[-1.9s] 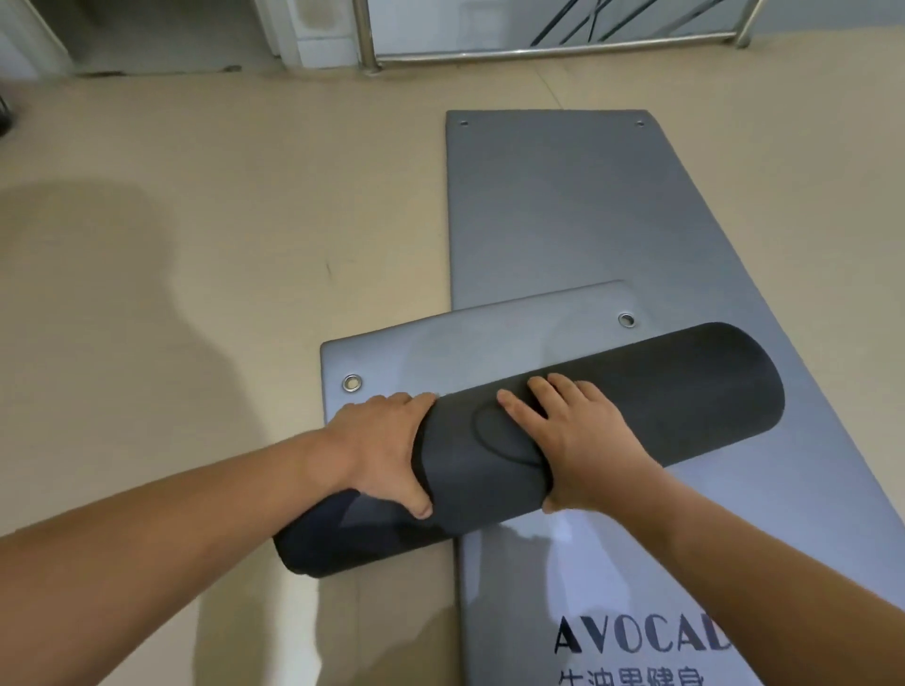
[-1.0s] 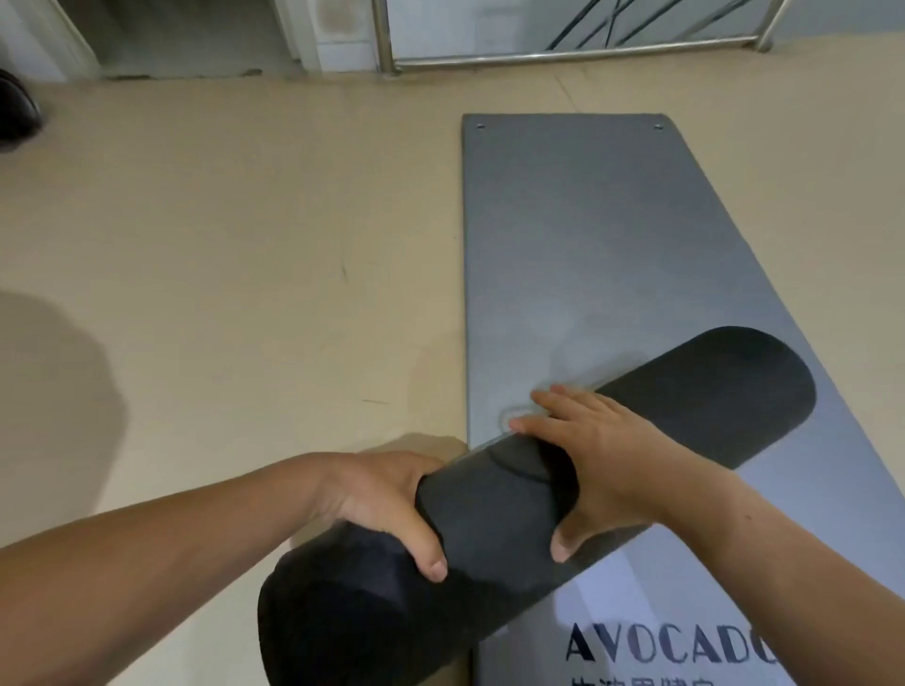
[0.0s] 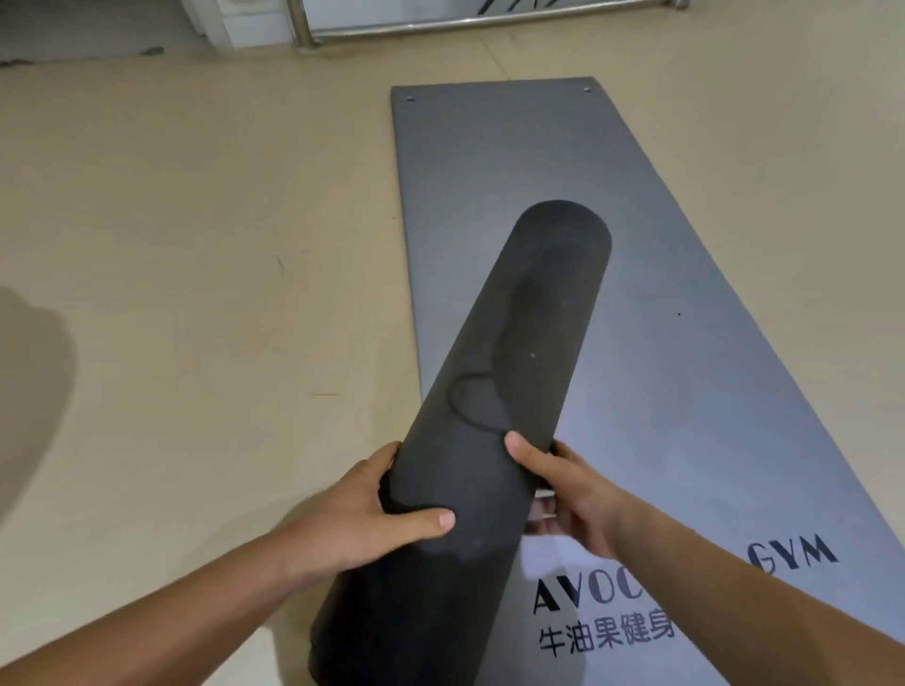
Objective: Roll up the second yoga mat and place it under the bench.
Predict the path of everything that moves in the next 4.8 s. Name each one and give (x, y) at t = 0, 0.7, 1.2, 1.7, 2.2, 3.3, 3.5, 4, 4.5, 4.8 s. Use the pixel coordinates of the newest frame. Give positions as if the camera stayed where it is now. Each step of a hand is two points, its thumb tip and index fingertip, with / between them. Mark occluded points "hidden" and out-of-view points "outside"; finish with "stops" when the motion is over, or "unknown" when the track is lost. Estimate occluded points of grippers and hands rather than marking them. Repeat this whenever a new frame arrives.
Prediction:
grey and black yoga mat: (488, 417) (489, 438) (493, 271) hidden hidden hidden outside outside outside outside
left hand: (455, 519)/(429, 449) (447, 510)/(438, 489) (501, 418)/(465, 426) unknown
right hand: (501, 437)/(520, 442) (479, 508)/(532, 460) (512, 359)/(535, 353) unknown

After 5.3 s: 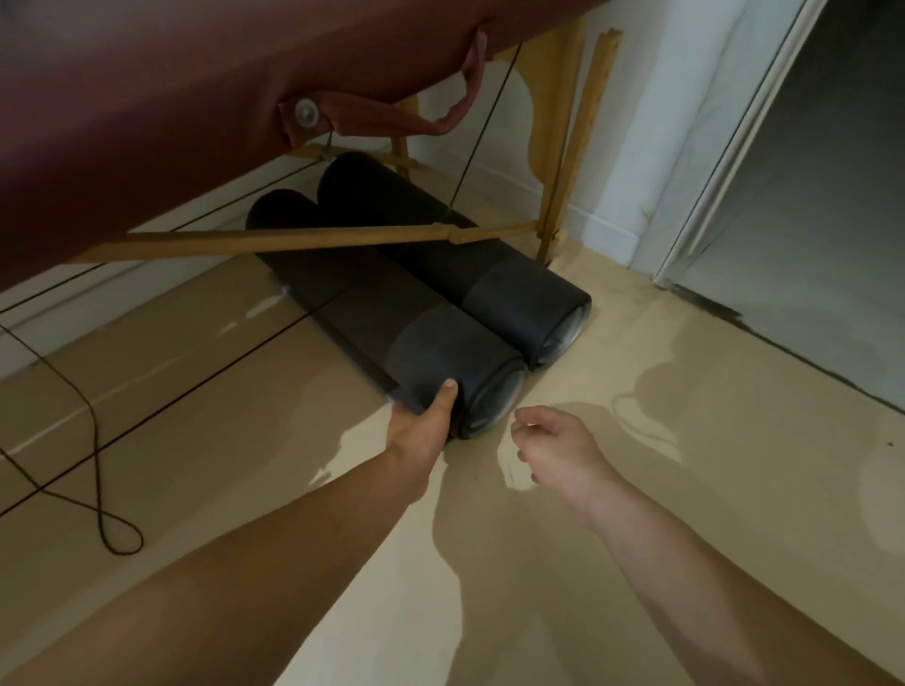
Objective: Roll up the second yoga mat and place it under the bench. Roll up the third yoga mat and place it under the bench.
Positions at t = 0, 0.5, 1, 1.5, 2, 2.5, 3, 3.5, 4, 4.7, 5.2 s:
grey and black yoga mat: (385, 311) (430, 275) (430, 275) hidden hidden hidden hidden hidden hidden hidden hidden
left hand: (453, 380)/(417, 394) outside unknown
right hand: (516, 428)/(506, 414) outside unknown

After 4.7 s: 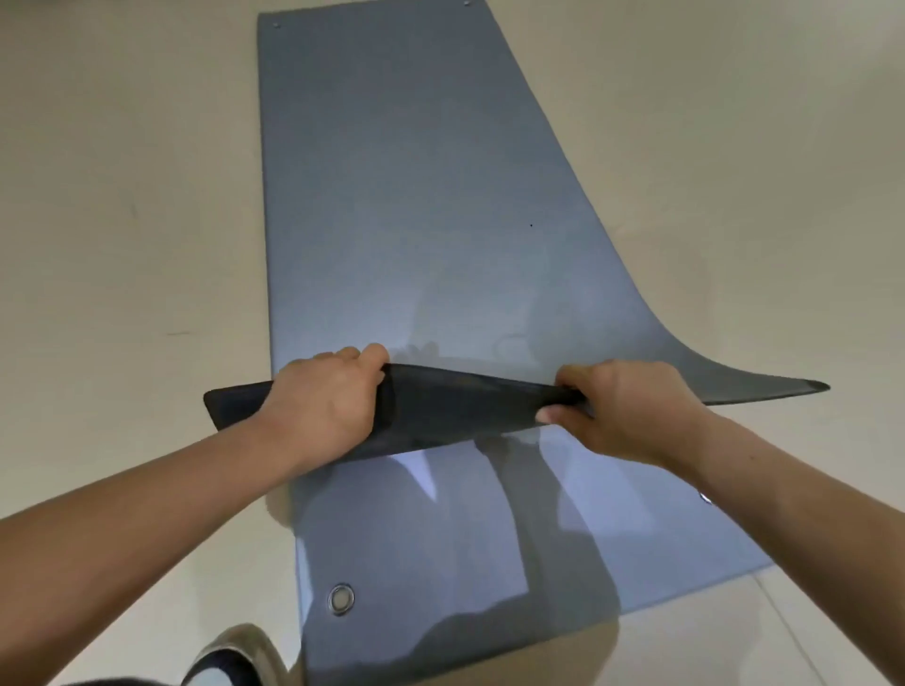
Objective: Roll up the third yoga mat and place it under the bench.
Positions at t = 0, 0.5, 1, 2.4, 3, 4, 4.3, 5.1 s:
grey and black yoga mat: (438, 262) (443, 282) (451, 332) (449, 365) (452, 353) (436, 344) (437, 358) (422, 357)
left hand: (375, 374)/(372, 372) (366, 407)/(347, 447) (344, 390)/(332, 418) (312, 455)/(354, 394) (360, 448)/(370, 349) (346, 416)/(373, 332) (335, 410)/(372, 356) (342, 445)/(342, 326)
right hand: (540, 408)/(578, 406) (538, 414)/(595, 418) (454, 461)/(471, 372) (476, 451)/(456, 403) (447, 440)/(436, 338) (449, 382)/(423, 286) (462, 440)/(445, 307) (419, 379)/(396, 293)

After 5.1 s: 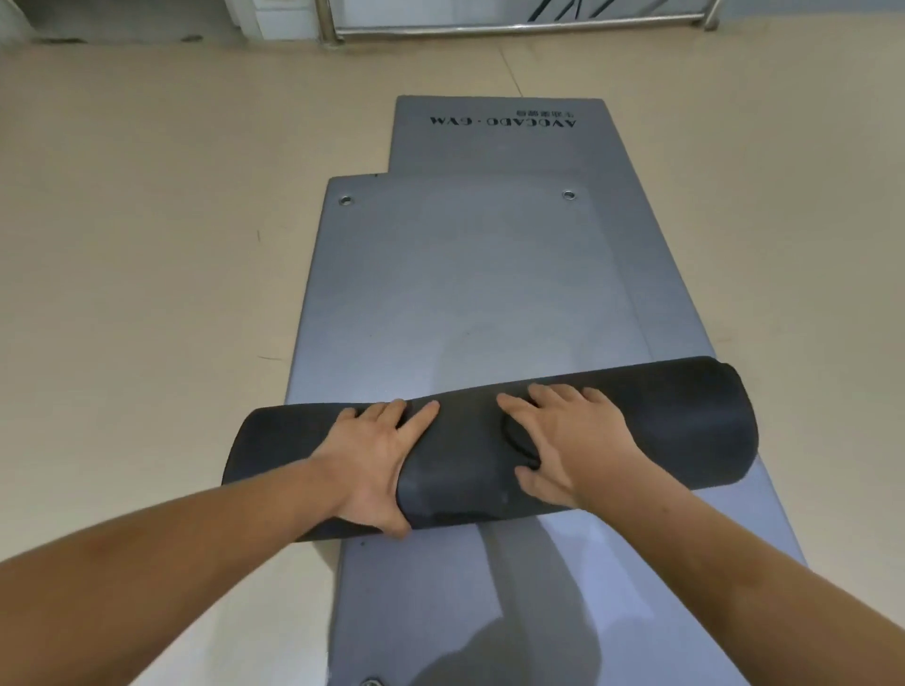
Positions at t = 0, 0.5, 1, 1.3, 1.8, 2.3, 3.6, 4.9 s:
grey and black yoga mat: (481, 424) (475, 466) (462, 463) (464, 424) (468, 416) (456, 389) (467, 431) (453, 436)
left hand: (415, 530)/(436, 399) (386, 541)/(437, 479) (405, 582)/(403, 435) (396, 505)/(401, 399) (411, 493)/(410, 373) (399, 460)/(388, 360) (387, 515)/(379, 381) (388, 508)/(397, 385)
right hand: (511, 480)/(502, 382) (554, 544)/(515, 433) (524, 498)/(493, 405) (486, 446)/(496, 374) (511, 490)/(499, 368) (500, 470)/(484, 352) (476, 410)/(491, 340) (475, 427)/(523, 401)

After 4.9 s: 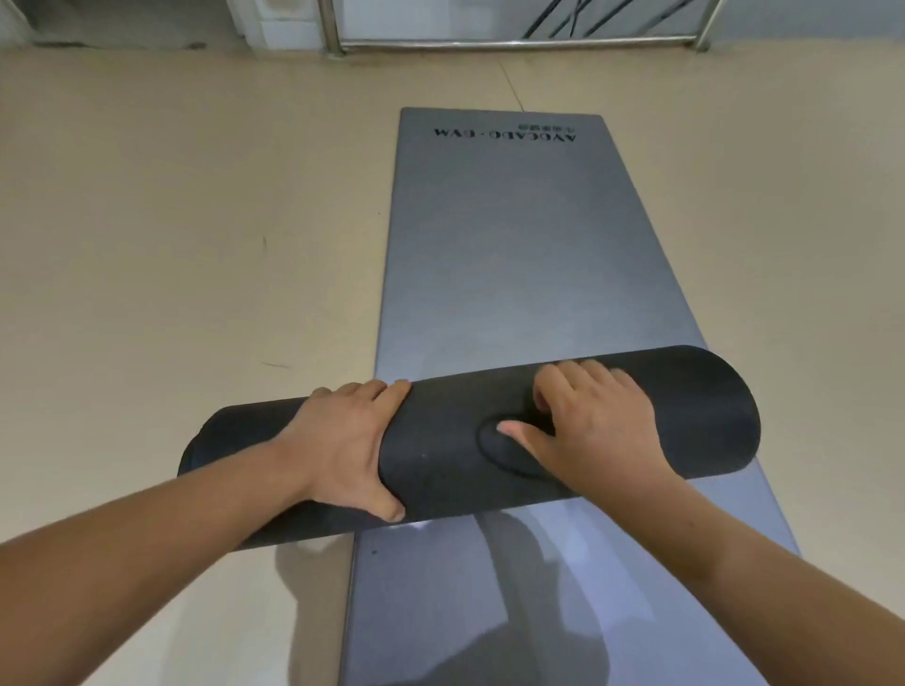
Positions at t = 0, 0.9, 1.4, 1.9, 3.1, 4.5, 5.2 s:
grey and black yoga mat: (474, 443) (492, 440) (531, 396) hidden hidden outside outside
left hand: (411, 514)/(415, 392) (458, 543)/(433, 461) (520, 473)/(494, 405) unknown
right hand: (496, 434)/(543, 409) (499, 514)/(523, 489) (568, 419)/(550, 422) unknown

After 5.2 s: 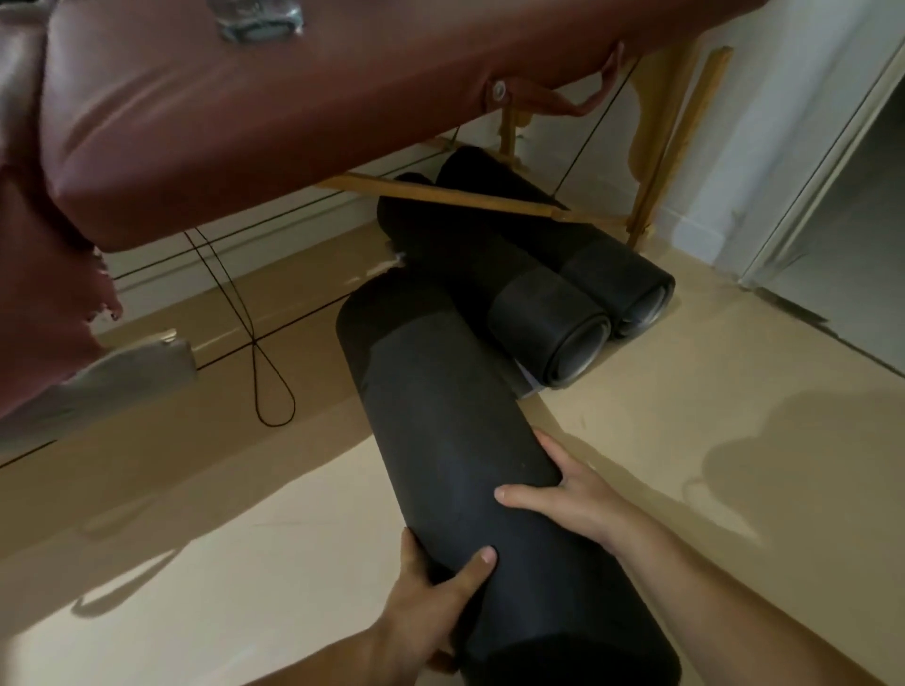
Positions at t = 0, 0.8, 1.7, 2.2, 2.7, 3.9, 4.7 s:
grey and black yoga mat: (474, 474) (437, 452) (441, 438) (458, 435) (466, 446) (400, 313) hidden
left hand: (489, 538)/(432, 515) (483, 549)/(429, 513) (430, 438)/(411, 395) (446, 381)/(407, 350) (419, 347)/(385, 324) (459, 405)/(417, 337) unknown
right hand: (498, 488)/(527, 424) (460, 484)/(500, 417) (425, 427)/(451, 373) (442, 405)/(459, 365) (537, 585)/(612, 480) (504, 409)/(504, 393) unknown

